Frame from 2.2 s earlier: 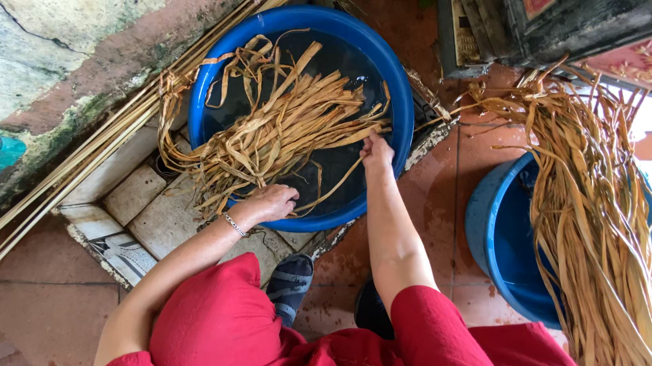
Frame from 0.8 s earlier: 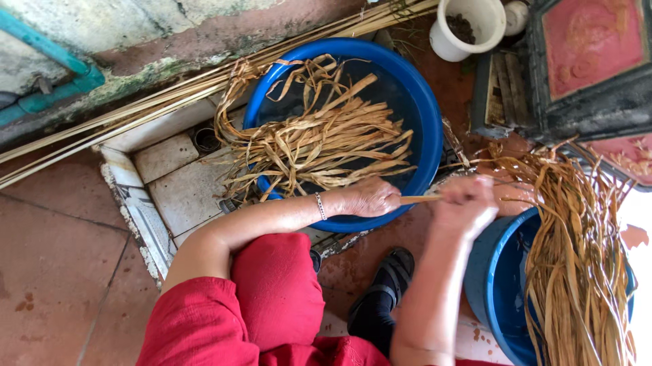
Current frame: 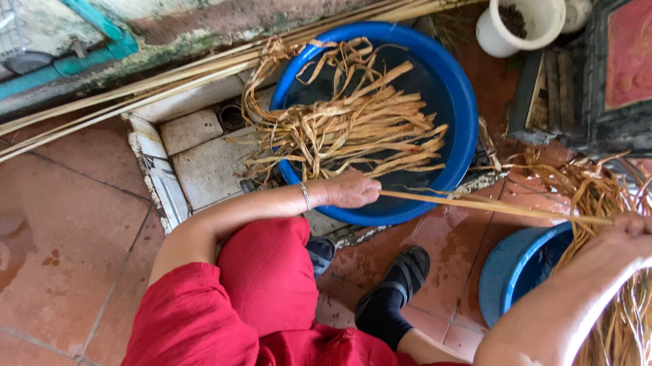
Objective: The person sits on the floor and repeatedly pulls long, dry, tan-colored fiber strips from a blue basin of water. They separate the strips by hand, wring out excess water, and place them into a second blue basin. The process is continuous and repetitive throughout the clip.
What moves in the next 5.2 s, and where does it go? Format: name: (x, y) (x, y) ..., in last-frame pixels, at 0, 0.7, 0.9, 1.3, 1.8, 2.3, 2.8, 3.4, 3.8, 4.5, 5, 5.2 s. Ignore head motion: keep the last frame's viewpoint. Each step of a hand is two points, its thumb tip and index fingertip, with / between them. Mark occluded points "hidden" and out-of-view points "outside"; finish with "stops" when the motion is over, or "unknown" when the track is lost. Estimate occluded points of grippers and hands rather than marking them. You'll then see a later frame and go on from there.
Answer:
handful of tan fiber strips: (489, 206) (391, 209) (382, 213) (404, 199) (424, 183) (429, 196) (456, 203) (449, 223) (469, 239) (525, 258) (523, 228) (522, 228)
left hand: (373, 196)/(365, 197) (312, 134)/(314, 130) (347, 135)/(349, 128) (377, 182)/(388, 172) (412, 183)/(409, 192) (419, 200)/(408, 208) (400, 209)/(388, 213) (354, 211)/(343, 212) (354, 200)/(370, 193) (336, 181)/(324, 176) (333, 185)/(334, 179) (325, 181)/(326, 168)
right hand: outside (424, 172)/(419, 171) (408, 174)/(405, 173) (435, 171)/(430, 163) (441, 175)/(429, 170) (482, 177)/(471, 181) (550, 194)/(552, 202) (579, 224)/(577, 229) (631, 232)/(620, 230) outside (619, 244)/(626, 249) outside/(649, 270)

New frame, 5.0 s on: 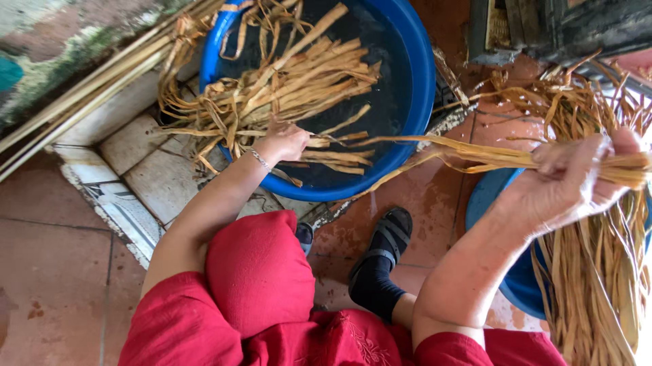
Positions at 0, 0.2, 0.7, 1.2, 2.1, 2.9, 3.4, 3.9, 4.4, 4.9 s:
handful of tan fiber strips: (489, 156) (492, 155) (405, 164) (405, 137) (370, 130) (401, 164) (408, 166) (401, 188) (346, 162) (366, 149)
left hand: (296, 156)/(296, 150) (282, 155)/(280, 141) (347, 98)/(350, 91) (376, 117)/(378, 77) (360, 119)/(352, 130) (355, 167)/(341, 180) (316, 171)/(302, 176) (295, 161)/(291, 158) (313, 160)/(311, 155) (336, 121)/(339, 100)
right hand: (591, 150)/(599, 153) outside/(629, 168) (438, 105)/(430, 95) (444, 128)/(440, 118) (394, 125)/(384, 125) (488, 145)/(488, 145) (543, 153)/(533, 154) (452, 124)/(442, 132) (377, 114)/(378, 114) (383, 87)/(385, 87)

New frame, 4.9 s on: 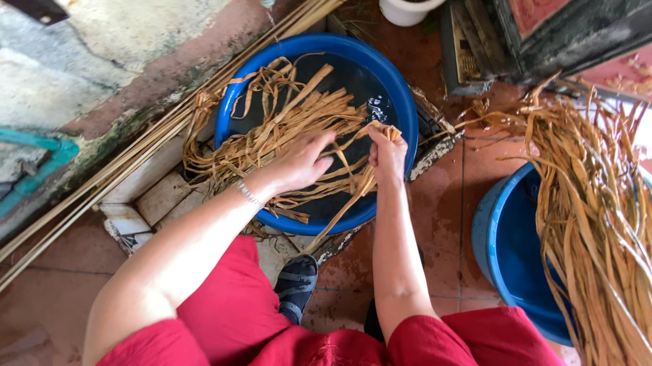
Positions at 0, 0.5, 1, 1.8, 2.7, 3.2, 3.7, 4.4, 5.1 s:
handful of tan fiber strips: (363, 183) (358, 189) (380, 172) (408, 181) (364, 195) (360, 188) (387, 168) (405, 164) (361, 204)
left hand: (329, 160)/(330, 142) (365, 143)/(365, 153) (363, 162)/(352, 180) (298, 190)/(293, 194) (312, 180)/(313, 176) (351, 146)/(353, 148) (372, 164)/(359, 176) (333, 173)/(319, 189) (305, 185)/(313, 174)
right hand: (370, 126)/(373, 126) (378, 134)/(372, 138) (428, 134)/(423, 136) (482, 159)/(481, 156) (367, 142)/(372, 145) (356, 134)/(355, 137) (431, 128)/(421, 136) (502, 133)/(492, 136) (384, 153)/(387, 161)

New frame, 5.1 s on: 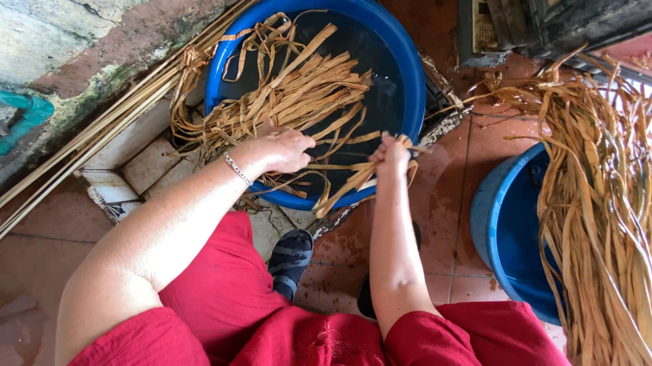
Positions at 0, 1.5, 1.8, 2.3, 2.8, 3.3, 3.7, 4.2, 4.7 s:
handful of tan fiber strips: (359, 178) (397, 135) (406, 140) (408, 143) (404, 152) (344, 166) (333, 181) (345, 173) (363, 156)
left hand: (302, 157)/(311, 145) (393, 129)/(381, 154) (395, 143)/(379, 165) (362, 161)/(346, 169) (308, 168)/(289, 179) (294, 146)/(293, 133) (294, 145)/(291, 137) (325, 131)/(312, 137) (358, 102)/(355, 104)
right hand: (385, 125)/(388, 134) (430, 106)/(416, 108) (458, 114)/(448, 115) (496, 115)/(491, 117) (518, 127)/(516, 128) (343, 106)/(347, 109) (331, 134)/(339, 126) (346, 126)/(348, 122) (373, 111)/(369, 103)

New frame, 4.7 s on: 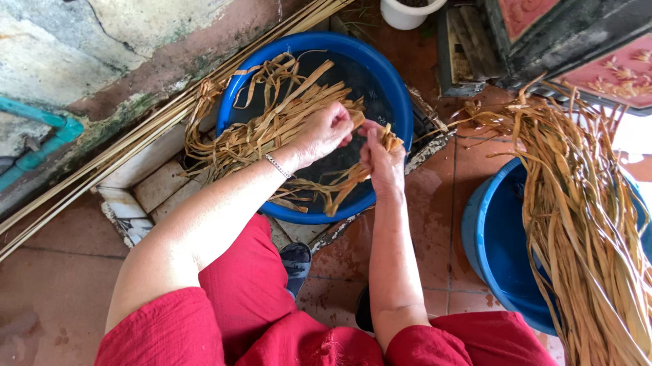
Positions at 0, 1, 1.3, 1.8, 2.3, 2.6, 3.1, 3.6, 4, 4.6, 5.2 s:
handful of tan fiber strips: (357, 173) (389, 156) (402, 162) (402, 168) (403, 169) (400, 181) (338, 189) (341, 174) (352, 175) (396, 164) (404, 167)
left hand: (352, 125)/(349, 128) (373, 153)/(361, 172) (358, 164)/(344, 181) (341, 171)/(327, 187) (302, 184)/(290, 192) (266, 190)/(275, 182) (294, 181)/(293, 180) (334, 146)/(333, 138) (355, 144)/(348, 156) (349, 158)/(335, 172) (305, 166)/(289, 179)
right hand: (365, 132)/(361, 126) (449, 121)/(432, 126) (480, 132)/(465, 134) (488, 140)/(475, 141) (504, 150)/(495, 149) (462, 134)/(460, 141) (373, 150)/(372, 153) (343, 132)/(345, 127) (366, 129)/(362, 135) (461, 128)/(456, 134) (498, 140)/(490, 143)

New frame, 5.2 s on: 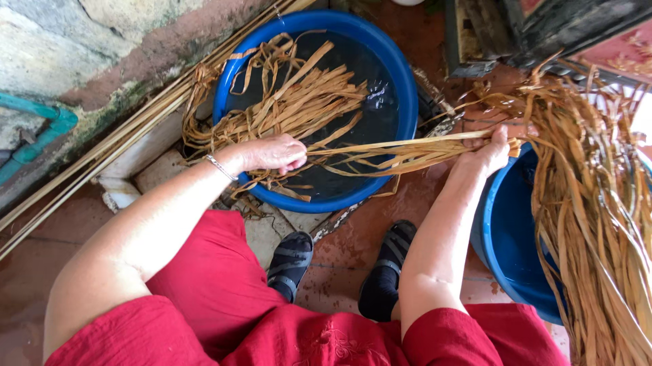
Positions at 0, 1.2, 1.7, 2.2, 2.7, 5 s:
handful of tan fiber strips: (407, 153) (347, 166) (357, 155) (367, 137) (400, 125) (384, 95)
left hand: (305, 153)/(288, 167) (306, 158)/(303, 156) (355, 114)/(354, 123) (367, 117)/(361, 139) (338, 138)/(328, 157) (320, 140)/(314, 129)
right hand: (508, 122)/(500, 126) (348, 123)/(352, 124) (358, 104)/(354, 103) (411, 80)/(401, 91) (490, 74)/(478, 77) unknown

